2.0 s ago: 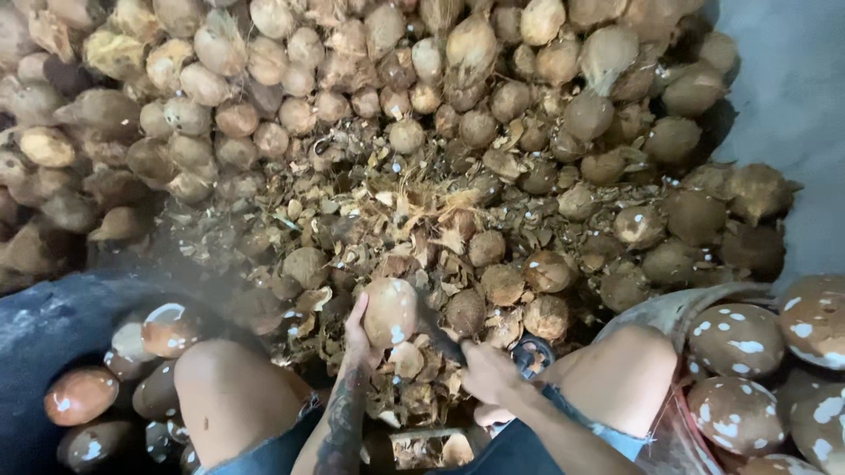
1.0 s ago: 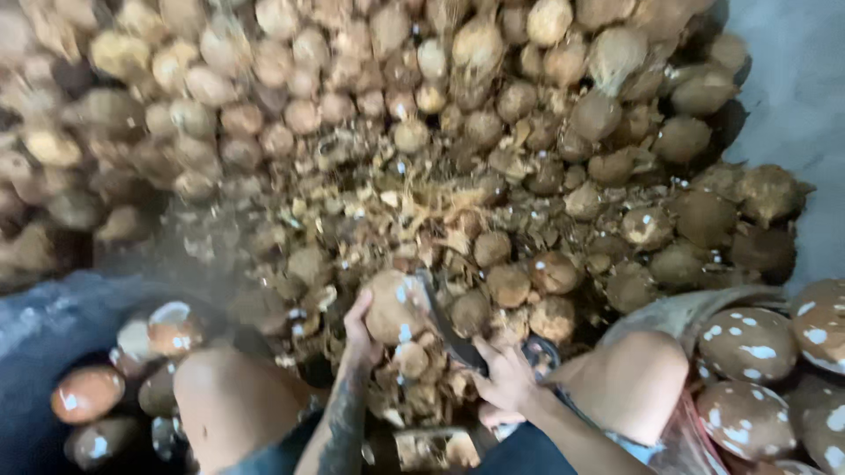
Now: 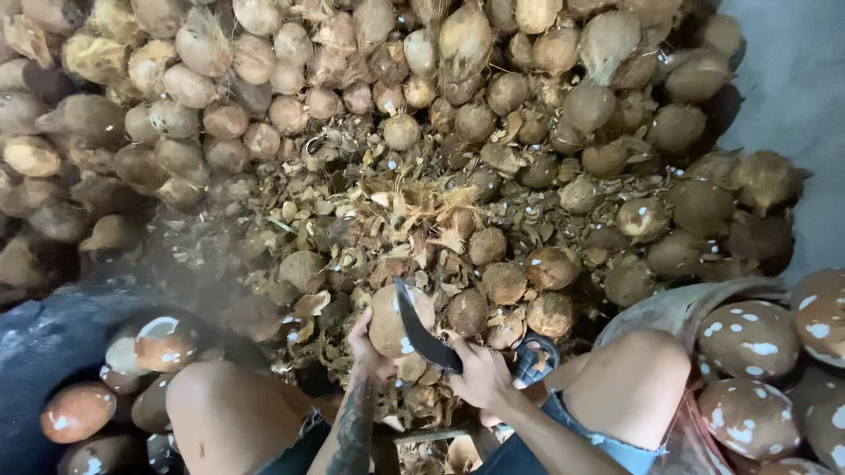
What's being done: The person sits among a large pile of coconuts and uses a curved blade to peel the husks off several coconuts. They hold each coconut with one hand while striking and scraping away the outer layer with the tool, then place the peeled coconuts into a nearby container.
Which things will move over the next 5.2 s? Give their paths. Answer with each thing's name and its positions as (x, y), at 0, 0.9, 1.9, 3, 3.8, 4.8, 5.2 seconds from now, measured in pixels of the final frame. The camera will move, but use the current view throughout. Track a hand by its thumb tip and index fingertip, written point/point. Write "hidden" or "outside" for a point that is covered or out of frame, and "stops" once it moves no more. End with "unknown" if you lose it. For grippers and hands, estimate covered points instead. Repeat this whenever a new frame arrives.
curved knife with black handle: (421, 338) (476, 249) (478, 259) stops
peeled coconut with white patches: (399, 321) (382, 300) (208, 263) (199, 414) (196, 402) hidden hidden
hairy tan coconut: (549, 314) (549, 314) (549, 314) (549, 314) (549, 314) (553, 323) (539, 333)
left hand: (373, 313)/(392, 307) (351, 302)/(373, 296) (181, 240)/(214, 217) (120, 423)/(199, 418) (22, 319)/(129, 324) (382, 270)/(399, 295) (456, 297)/(446, 310)
right hand: (462, 376)/(456, 345) (468, 285)/(490, 272) (209, 277)/(246, 200) (203, 415)/(205, 383) (169, 318)/(187, 317) (529, 310)/(562, 308) (510, 335)/(538, 323)

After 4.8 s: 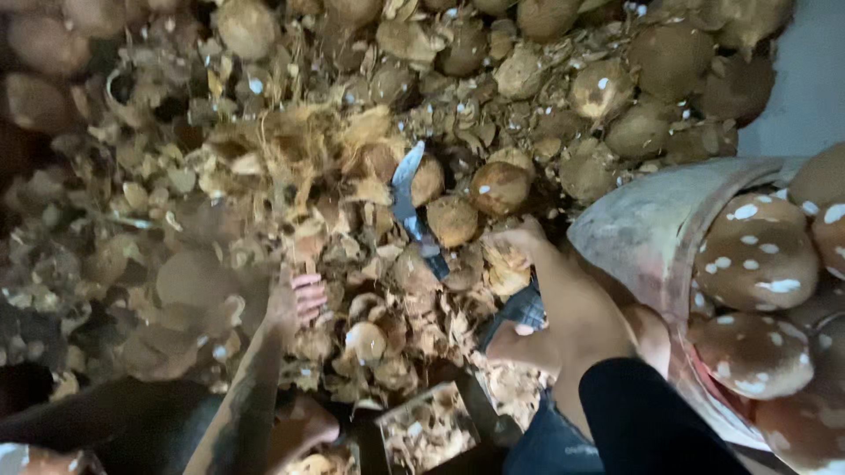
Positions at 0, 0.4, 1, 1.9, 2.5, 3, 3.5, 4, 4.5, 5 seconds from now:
hairy tan coconut: (507, 264) (495, 292) (245, 319) (227, 308) stops
reddish-brown coconut with white spot: (498, 187) (498, 187) (475, 196) (419, 216) (213, 284) (190, 268) (157, 299) (159, 335) (181, 345) (170, 346)
pale yellow coconut: (507, 275) (507, 275) (507, 275) (507, 275) (507, 275) (507, 266) (500, 256) (395, 184) (242, 293) (245, 293)
left hand: (286, 268)/(322, 284) (389, 287)/(383, 289) (247, 308)/(204, 321) (299, 231)/(301, 228) (228, 265)/(194, 268) (192, 237)/(166, 242) (147, 278)/(109, 289) (144, 311)/(101, 313) (134, 326)/(109, 336) (197, 304)/(158, 301)
right hand: (479, 261)/(513, 240) (463, 312)/(491, 272) (460, 186)/(467, 177) (381, 216)/(414, 185) (489, 196)/(501, 194) (489, 263)/(509, 250) (489, 321)/(506, 268) (435, 190)/(477, 161) (241, 345)/(230, 277) (255, 336)/(246, 269)

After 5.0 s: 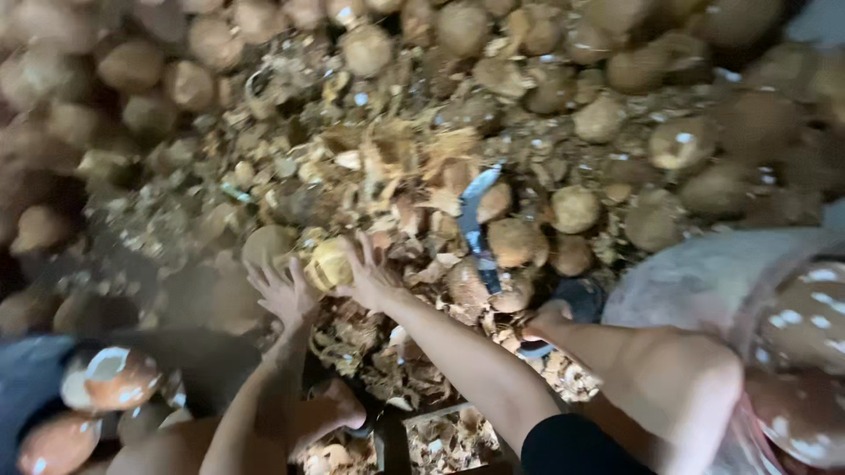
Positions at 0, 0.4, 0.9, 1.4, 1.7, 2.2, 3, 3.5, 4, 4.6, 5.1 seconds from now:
pale yellow coconut: (331, 263) (350, 263) stops
light tan round coconut: (574, 208) (574, 208) (583, 207) (559, 171) (412, 213) (404, 230) (416, 236) (416, 257) stops
brown fibrous coconut: (570, 253) (570, 253) (570, 253) (570, 253) (575, 253) (582, 253) (592, 225) (460, 219) (458, 224) stops
left hand: (295, 261)/(266, 253) (336, 252)/(312, 237) (350, 249)/(329, 231) (394, 229)/(372, 209) (406, 210)/(405, 194) (422, 270)/(395, 214) (435, 273)/(403, 226) (424, 288)/(423, 250) (428, 297)/(416, 262) (382, 291)/(381, 269) (355, 270)/(347, 256)
right hand: (335, 299)/(341, 240) (523, 154)/(532, 145) (561, 211)/(594, 189) (550, 202)/(549, 147) (444, 234)/(424, 188) (569, 245)/(590, 219) (572, 242)/(592, 201) (455, 254)/(453, 196) (469, 249)/(471, 201) (572, 228)/(573, 214) (519, 200)/(519, 198)

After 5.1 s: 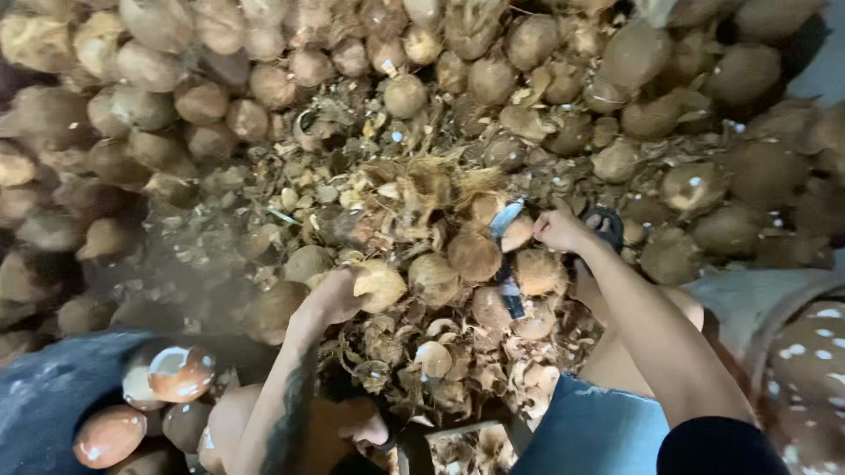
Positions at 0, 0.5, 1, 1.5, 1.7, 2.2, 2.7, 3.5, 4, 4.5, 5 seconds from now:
dull brown round coconut: (533, 321) (533, 321) (539, 325) (545, 338) (500, 306) (409, 243) (399, 256) stops
left hand: (378, 295)/(371, 281) (380, 298)/(366, 286) (373, 282)/(370, 265) (377, 272)/(375, 251) (365, 274)/(368, 256) (335, 279)/(338, 255) (347, 271)/(351, 248) (327, 265)/(336, 239) (308, 263)/(308, 238) (288, 259)/(292, 234) (211, 272)/(188, 252)
right hand: (530, 241)/(529, 239) (563, 279)/(564, 276) (536, 317)/(525, 311) (525, 341)/(549, 342) (493, 341)/(523, 288) (396, 270)/(402, 228) (408, 331)/(392, 300) (489, 426)/(487, 405) (359, 367)/(345, 360) (381, 373)/(353, 366) (350, 371)/(352, 347)

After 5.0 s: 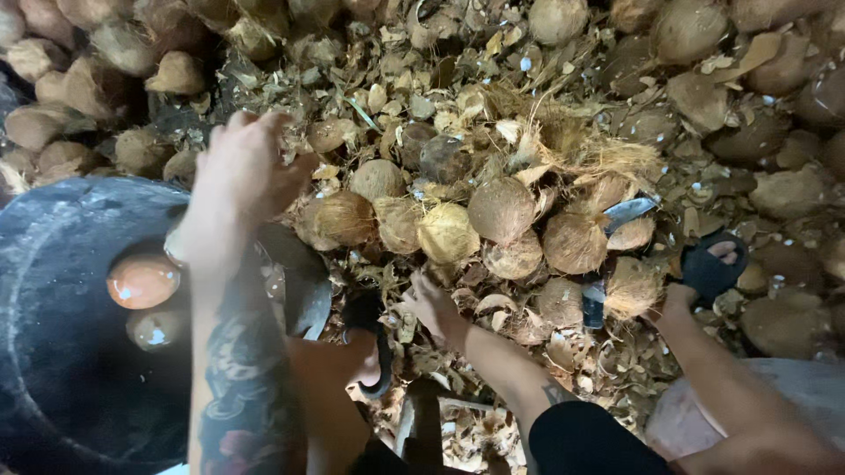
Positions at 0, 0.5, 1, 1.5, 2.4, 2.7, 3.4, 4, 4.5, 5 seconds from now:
reddish-brown coconut with white spot: (341, 220) (341, 220) (341, 220) (341, 220) (341, 220) (341, 220) (341, 220) (341, 220) (323, 219) (319, 210)
bunch of husk fibres: (568, 142) (568, 142) (568, 142) (568, 142) (568, 142) (560, 134) (551, 97) (403, 182) stops
left hand: (314, 163)/(292, 129) (348, 178)/(337, 154) (360, 193)/(357, 181) (381, 134)/(385, 155) (410, 130)/(405, 127) (554, 163)/(545, 108) (540, 99)/(553, 70) (425, 89)/(430, 77) (300, 180)/(310, 170) (318, 182)/(323, 196)
right hand: (405, 306)/(413, 283) (432, 352)/(429, 333) (463, 338)/(446, 350) (381, 209)/(393, 211) (554, 184)/(541, 178) (569, 177)/(579, 152) (597, 115)/(597, 76) (652, 235)/(682, 215) (350, 260)/(332, 223) (349, 264)/(330, 217)

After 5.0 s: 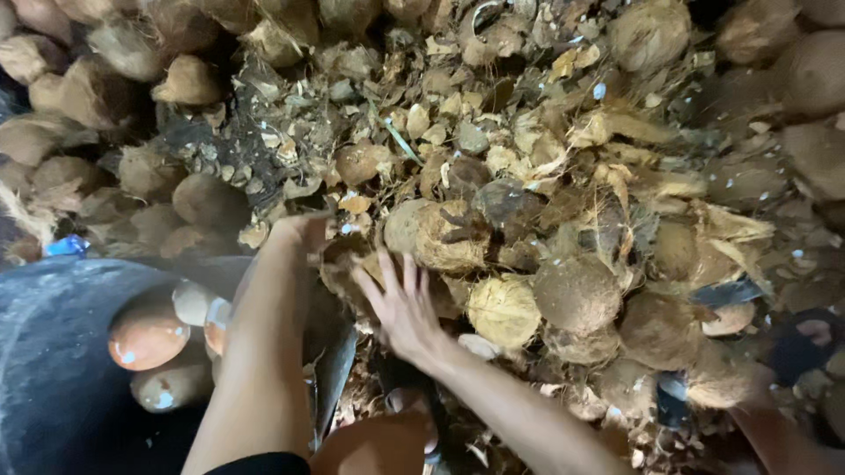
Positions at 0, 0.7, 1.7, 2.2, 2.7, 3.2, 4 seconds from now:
curved knife with black handle: (687, 343) (687, 343) (687, 343) (687, 343) (687, 343) (707, 342) (833, 397)
dull brown round coconut: (577, 293) (577, 293) (514, 198) (526, 249) (528, 254) (543, 284) (524, 274)
orange-brown hairy coconut: (684, 253) (694, 217) (668, 257) (650, 240) (657, 249) stops
left hand: (345, 221)/(350, 232) (354, 298)/(358, 250) (551, 286)/(540, 178) (539, 317)/(553, 241) (539, 313)/(554, 246) (557, 361)/(580, 294) (560, 310)/(560, 281)
right hand: (384, 331)/(363, 280) (659, 261)/(748, 192) (632, 304)/(682, 269) (632, 307)/(687, 251) (738, 329)/(752, 316) (654, 399)/(674, 373) (815, 455)/(796, 428)

